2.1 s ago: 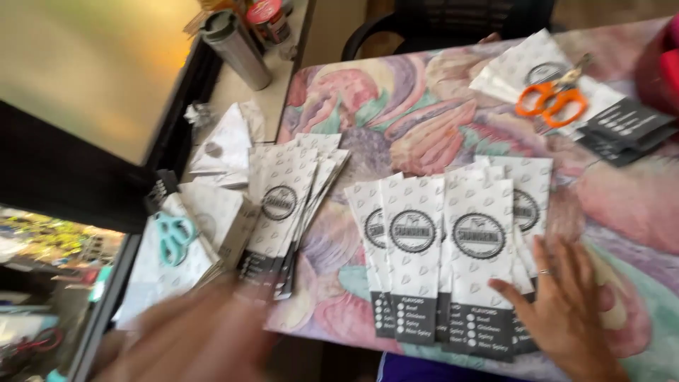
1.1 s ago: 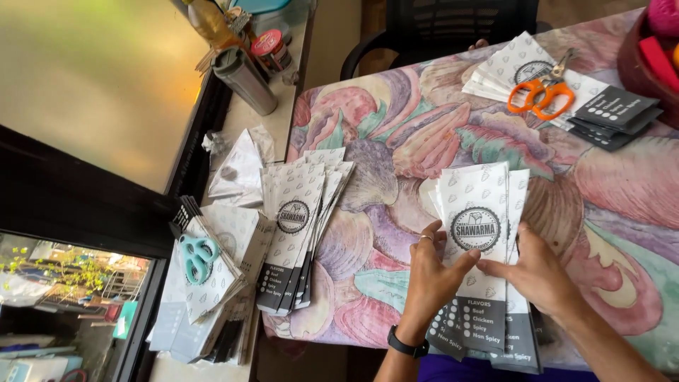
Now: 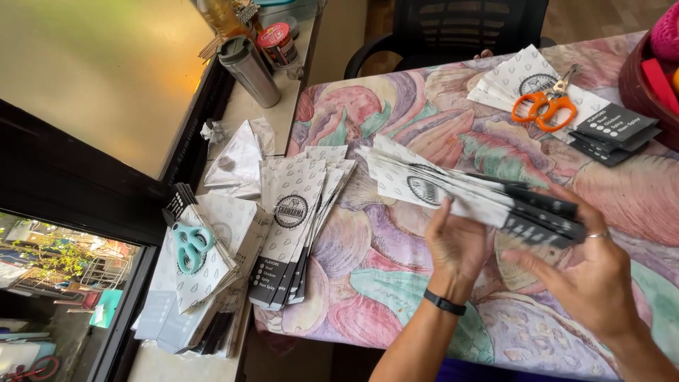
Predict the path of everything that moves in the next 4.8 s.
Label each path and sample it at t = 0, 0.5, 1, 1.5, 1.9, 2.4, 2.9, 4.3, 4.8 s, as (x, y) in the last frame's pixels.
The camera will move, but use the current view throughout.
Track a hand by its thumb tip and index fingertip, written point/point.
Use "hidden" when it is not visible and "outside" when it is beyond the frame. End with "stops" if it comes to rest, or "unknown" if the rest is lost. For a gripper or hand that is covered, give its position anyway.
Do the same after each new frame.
stack of shawarma wrappers: (472, 198) (486, 230) (484, 221) (500, 219) (498, 229) (517, 229) (498, 234) (490, 228) (489, 230)
left hand: (451, 200)/(452, 192) (441, 228)/(418, 198) (419, 233)/(377, 184) (434, 235)/(397, 197) (437, 237)/(408, 199) (436, 238)/(410, 199) (437, 240)/(414, 200) (429, 236)/(414, 200) (429, 236)/(414, 199)
right hand: (510, 260)/(556, 187) (529, 252)/(549, 198) (551, 246)/(562, 210) (609, 234)/(613, 187) (596, 232)/(599, 209) (607, 231)/(622, 210) (605, 234)/(613, 219) (596, 239)/(591, 230) (576, 244)/(584, 229)

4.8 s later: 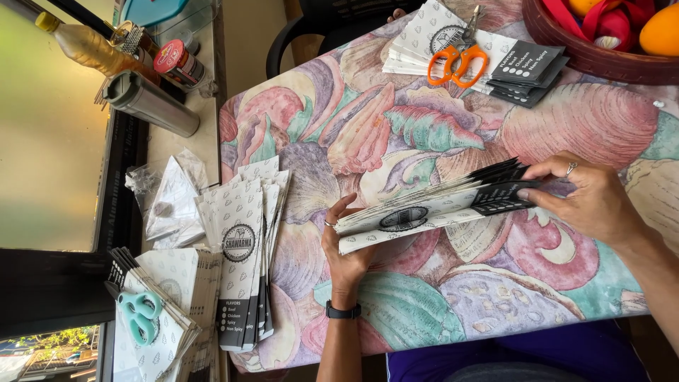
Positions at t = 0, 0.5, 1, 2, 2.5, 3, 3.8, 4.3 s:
right hand: (523, 195)/(527, 179) (534, 188)/(533, 172) (529, 188)/(527, 173) (522, 173)/(521, 163) (520, 175)/(506, 157) (522, 161)/(516, 150) (519, 168)/(495, 162) (510, 203)/(503, 187)

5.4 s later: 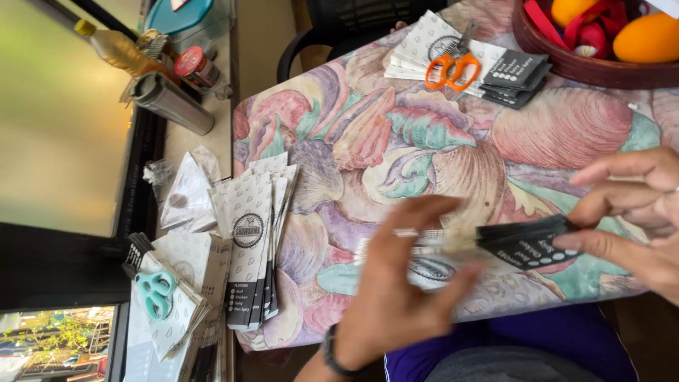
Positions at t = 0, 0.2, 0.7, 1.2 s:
stack of shawarma wrappers: (472, 247) (420, 263) (498, 314) (481, 277)
left hand: (483, 266)/(460, 204) (559, 261)/(556, 247) (536, 277)/(527, 267) (491, 229)/(493, 225)
right hand: (560, 246)/(581, 176) (569, 262)/(573, 208) (550, 294)/(530, 279) (506, 239)/(497, 220)

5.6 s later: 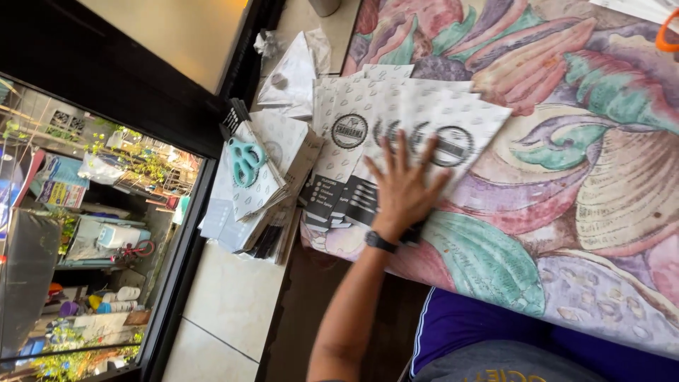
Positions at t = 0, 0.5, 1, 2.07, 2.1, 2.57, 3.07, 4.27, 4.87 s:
white and black shawarma wrapper: (451, 154) (595, 180) (631, 201) (628, 216) (627, 216) (630, 213) hidden outside outside
white and black shawarma wrapper: hidden hidden hidden hidden hidden hidden (640, 212) (632, 215) (678, 223)
white and black shawarma wrapper: (417, 154) (532, 172) (542, 174) stops
white and black shawarma wrapper: hidden (485, 160) (481, 182) stops
left hand: (453, 172)/(436, 135) (524, 187)/(515, 146) (618, 332)/(615, 306) (603, 318)/(611, 317) (604, 319)/(611, 316) (588, 310)/(610, 303) (623, 334)/(670, 312) (628, 325)/(626, 316) (644, 327)/(677, 304)
right hand: (605, 252)/(601, 222) (567, 289)/(561, 260) (626, 341)/(633, 311) (646, 337)/(642, 329) (649, 337)/(643, 326) (626, 327)/(621, 312) unknown

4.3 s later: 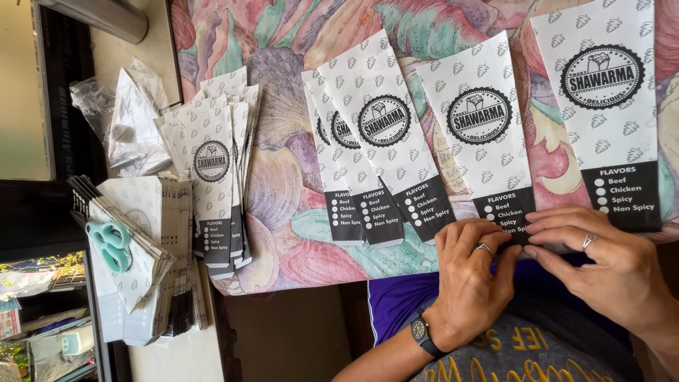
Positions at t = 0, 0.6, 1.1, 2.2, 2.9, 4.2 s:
white and black shawarma wrapper: (605, 115) (620, 107) outside hidden hidden hidden
white and black shawarma wrapper: (483, 141) (521, 132) (663, 96) (676, 101) stops
white and black shawarma wrapper: hidden hidden hidden (455, 127) (514, 135) (508, 139)
left hand: (514, 244)/(509, 237) (527, 239)/(543, 208) (668, 216)/outside (496, 227)/(521, 179) (527, 261)/(519, 242) (522, 246)/(513, 243)
right hand: (528, 247)/(530, 241) (622, 224)/(622, 203) outside unknown

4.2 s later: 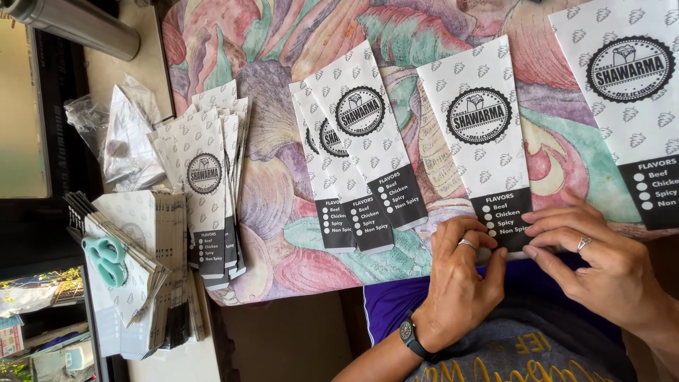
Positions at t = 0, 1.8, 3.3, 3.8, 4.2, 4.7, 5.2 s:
white and black shawarma wrapper: (484, 143) (561, 119) stops
white and black shawarma wrapper: (369, 135) (435, 137) (466, 143) (510, 135) (500, 133) stops
white and black shawarma wrapper: (344, 166) (344, 166) (344, 166) (344, 166) (342, 152) (421, 144) (429, 152)
left hand: (501, 248)/(493, 246) (451, 229)/(468, 185) (471, 246)/(489, 222) (529, 246)/(543, 218) (354, 232)/(374, 186) (463, 220)/(459, 192) (471, 260)/(467, 249)
right hand: (524, 249)/(531, 247) (589, 219)/(587, 197) (548, 229)/(531, 223) (592, 234)/(595, 216) (549, 234)/(541, 228) (538, 228)/(523, 219) (484, 264)/(481, 244)

